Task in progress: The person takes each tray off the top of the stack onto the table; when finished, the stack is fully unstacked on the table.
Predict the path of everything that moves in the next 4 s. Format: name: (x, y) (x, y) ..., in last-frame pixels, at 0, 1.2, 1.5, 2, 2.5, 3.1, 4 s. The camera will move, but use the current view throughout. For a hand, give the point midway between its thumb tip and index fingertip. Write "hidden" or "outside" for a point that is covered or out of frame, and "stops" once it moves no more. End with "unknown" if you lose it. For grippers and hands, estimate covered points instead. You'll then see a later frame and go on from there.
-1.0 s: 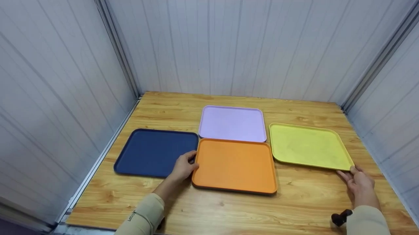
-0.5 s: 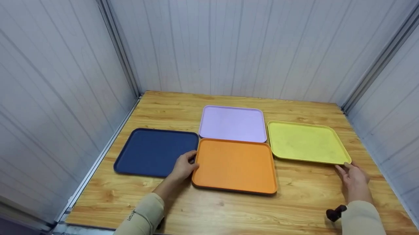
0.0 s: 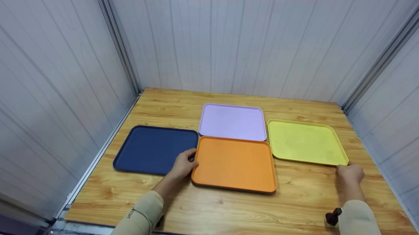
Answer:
orange tray: (234, 163) (234, 163) (234, 163) (234, 163) (234, 163) (237, 163) (246, 164)
right hand: (343, 163) (291, 160) (282, 160) (271, 162) (270, 167) (273, 166) (283, 169)

